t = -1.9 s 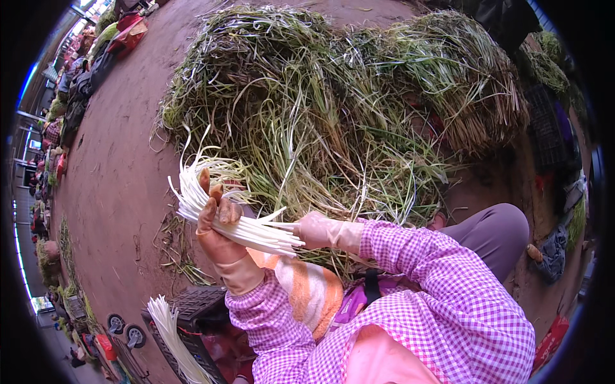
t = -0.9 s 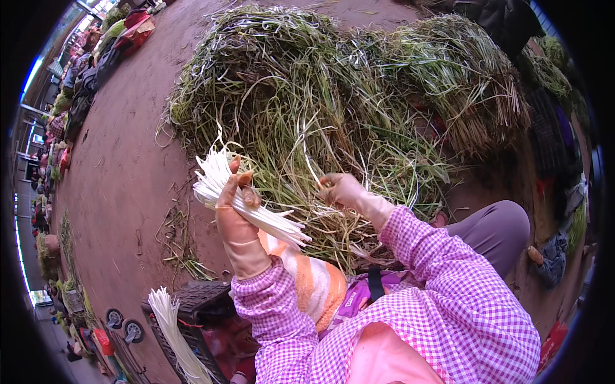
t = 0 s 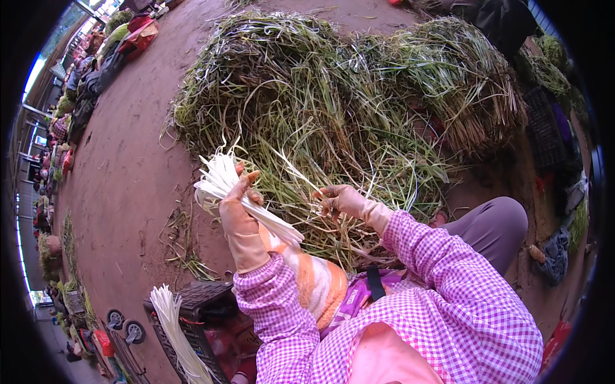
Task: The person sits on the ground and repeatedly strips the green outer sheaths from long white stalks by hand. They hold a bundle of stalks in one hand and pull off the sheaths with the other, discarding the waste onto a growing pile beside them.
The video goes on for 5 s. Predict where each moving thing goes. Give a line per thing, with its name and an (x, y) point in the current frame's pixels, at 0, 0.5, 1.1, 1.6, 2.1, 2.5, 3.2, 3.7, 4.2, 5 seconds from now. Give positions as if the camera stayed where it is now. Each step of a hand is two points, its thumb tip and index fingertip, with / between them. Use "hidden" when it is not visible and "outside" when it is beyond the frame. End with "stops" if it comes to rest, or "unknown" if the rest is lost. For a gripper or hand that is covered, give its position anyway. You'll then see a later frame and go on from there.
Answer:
bundle of peeled white stalks: (242, 200) (248, 193) (264, 192) (283, 186) (261, 189) (255, 192) (261, 188) (302, 192) stops
single sheathed stalk: hidden (323, 131) (312, 180) (309, 186) (311, 203) (293, 189) (321, 137) (323, 185) hidden hidden
left hand: (241, 176)/(240, 165) (247, 171)/(247, 162) (271, 173)/(275, 170) (302, 179)/(303, 181) (275, 174)/(279, 173) (261, 173)/(266, 172) (264, 167)/(270, 165) (318, 180)/(318, 180) (320, 185)/(315, 182) (312, 178)/(320, 180)
right hand: (322, 200)/(316, 197) (329, 158)/(328, 153) (326, 210)/(320, 201) (326, 210)/(322, 199) (353, 225)/(357, 224) (419, 203)/(418, 197) (355, 172)/(345, 177) (328, 197)/(325, 206) (346, 176)/(344, 174) (344, 164)/(337, 167)

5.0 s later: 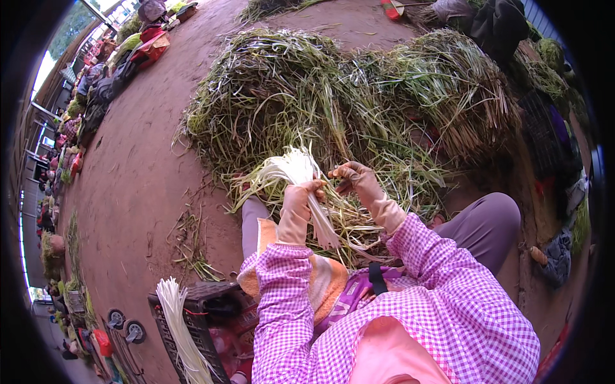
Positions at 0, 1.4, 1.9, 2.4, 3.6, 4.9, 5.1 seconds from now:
bundle of peeled white stalks: (306, 190) (276, 188) (260, 192) (255, 195) (305, 187) (278, 185) (307, 189)
handful of green stalks: hidden (324, 116) (313, 144) (319, 148) hidden hidden hidden
single sheathed stalk: hidden hidden hidden hidden hidden (322, 149) (322, 180)
left hand: (315, 179)/(322, 181) (267, 169)/(266, 157) (257, 174)/(253, 163) (250, 175)/(246, 164) (316, 174)/(320, 174) (289, 166)/(291, 165) (319, 174)/(322, 177)
right hand: (343, 165)/(337, 169) (333, 154)/(336, 140) (336, 152)/(334, 150) (347, 165)/(345, 165) (353, 203)/(360, 198) (329, 176)/(327, 179) (330, 188)/(330, 190)

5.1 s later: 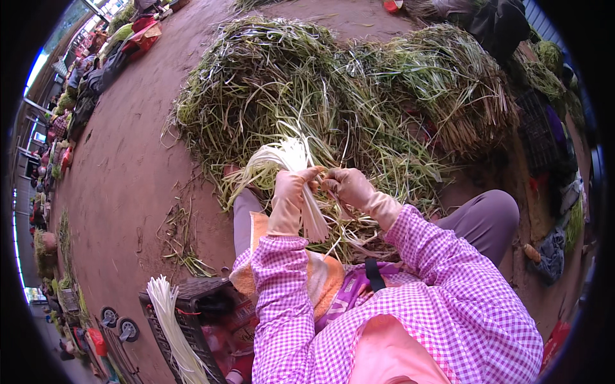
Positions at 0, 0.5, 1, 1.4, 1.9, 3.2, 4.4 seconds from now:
bundle of peeled white stalks: (302, 182) (288, 180) (277, 182) (284, 178) (283, 179) (290, 227) (302, 235)
single sheathed stalk: (317, 173) (326, 196) (314, 184) (320, 193) (319, 201) (296, 176) (319, 192)
left hand: (315, 166)/(317, 169) (303, 167)/(304, 167) (288, 164)/(290, 164) (296, 165)/(295, 156) (291, 169)/(294, 155) (280, 203)/(289, 208) (303, 220)/(307, 219)
right hand: (326, 181)/(326, 183) (373, 228)/(373, 225) (345, 194)/(340, 182) (342, 200)/(338, 210) (371, 251)/(368, 249) (345, 195)/(341, 197) (339, 175)/(318, 193)

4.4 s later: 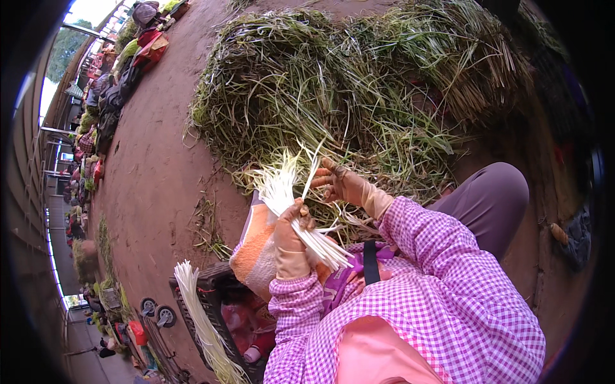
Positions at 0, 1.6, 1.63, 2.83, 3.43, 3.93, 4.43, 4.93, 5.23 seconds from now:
bundle of peeled white stalks: (296, 217) (255, 196) (253, 189) (270, 176) (299, 175) (295, 176) (295, 174) (298, 170) (311, 181)
single sheathed stalk: hidden hidden hidden (325, 135) (302, 144) (302, 152) (299, 149) (355, 119) (324, 161)
left hand: (296, 203)/(300, 202) (243, 180)/(246, 163) (246, 175)/(246, 157) (271, 164)/(274, 150) (309, 162)/(311, 161) (310, 165)/(308, 165) (307, 163)/(309, 160) (312, 185)/(309, 187) (323, 176)/(327, 176)
right hand: (330, 157)/(315, 176) (348, 139)/(333, 149) (348, 142)/(331, 151) (340, 151)/(344, 148) (325, 172)/(325, 167) (328, 165)/(328, 168) (348, 146)/(349, 144) (358, 77)/(351, 83) (328, 144)/(322, 150)

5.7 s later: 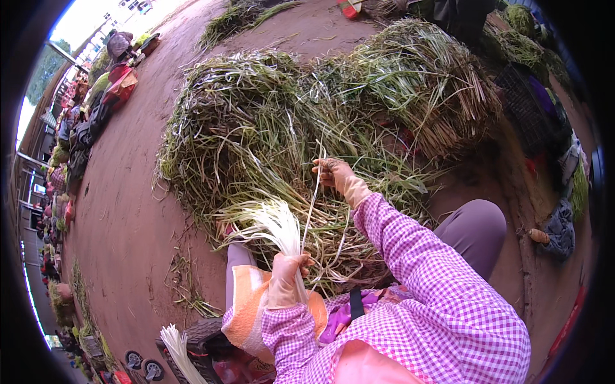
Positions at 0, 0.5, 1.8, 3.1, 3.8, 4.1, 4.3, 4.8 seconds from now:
bundle of peeled white stalks: (288, 248) (288, 243) (264, 247) (283, 243) (271, 243) (275, 244) (275, 243) (260, 246)
single sheathed stalk: (312, 204) (320, 192) hidden hidden hidden hidden hidden hidden
single sheathed stalk: hidden hidden hidden (290, 226) (324, 232) (292, 238) (291, 238) (322, 228)
left hand: (306, 254)/(307, 254) (305, 254)/(307, 254) (265, 237)/(263, 224) (296, 236)/(302, 235) (279, 232)/(284, 228) (284, 242)/(295, 236) (286, 237)/(293, 232) (273, 233)/(269, 228)
right hand: (321, 160)/(315, 163) (340, 130)/(334, 129) (299, 248)/(296, 248) (321, 253)/(316, 245) (386, 201)/(393, 195) (304, 238)/(302, 242) (302, 240)/(299, 243) (383, 204)/(387, 201)

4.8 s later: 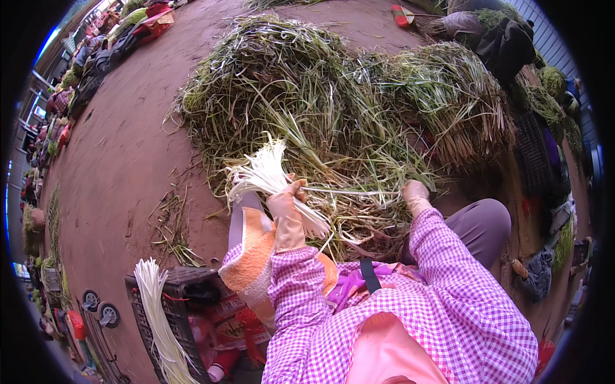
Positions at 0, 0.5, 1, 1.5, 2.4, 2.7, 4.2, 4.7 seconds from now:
bundle of peeled white stalks: (281, 190) (279, 190) (268, 194) (287, 190) (298, 187) (301, 185) (287, 185) (299, 195)
single sheathed stalk: (341, 192) (315, 189) hidden hidden hidden hidden hidden hidden
single sheathed stalk: hidden hidden hidden (303, 135) (307, 158) (310, 160) (417, 137) (312, 165)
left hand: (298, 180)/(295, 175) (291, 178)/(293, 173) (279, 179)/(276, 176) (294, 176)/(290, 169) (316, 178)/(318, 177) (314, 177)/(317, 175) (306, 195)/(301, 198) (305, 185)/(311, 184)
right hand: (398, 188)/(401, 187) (347, 198)/(341, 197) (348, 217)/(344, 218) (324, 146)/(323, 145) (325, 179)/(325, 179) (323, 169)/(321, 172) (443, 97)/(434, 99) (322, 156)/(317, 160)

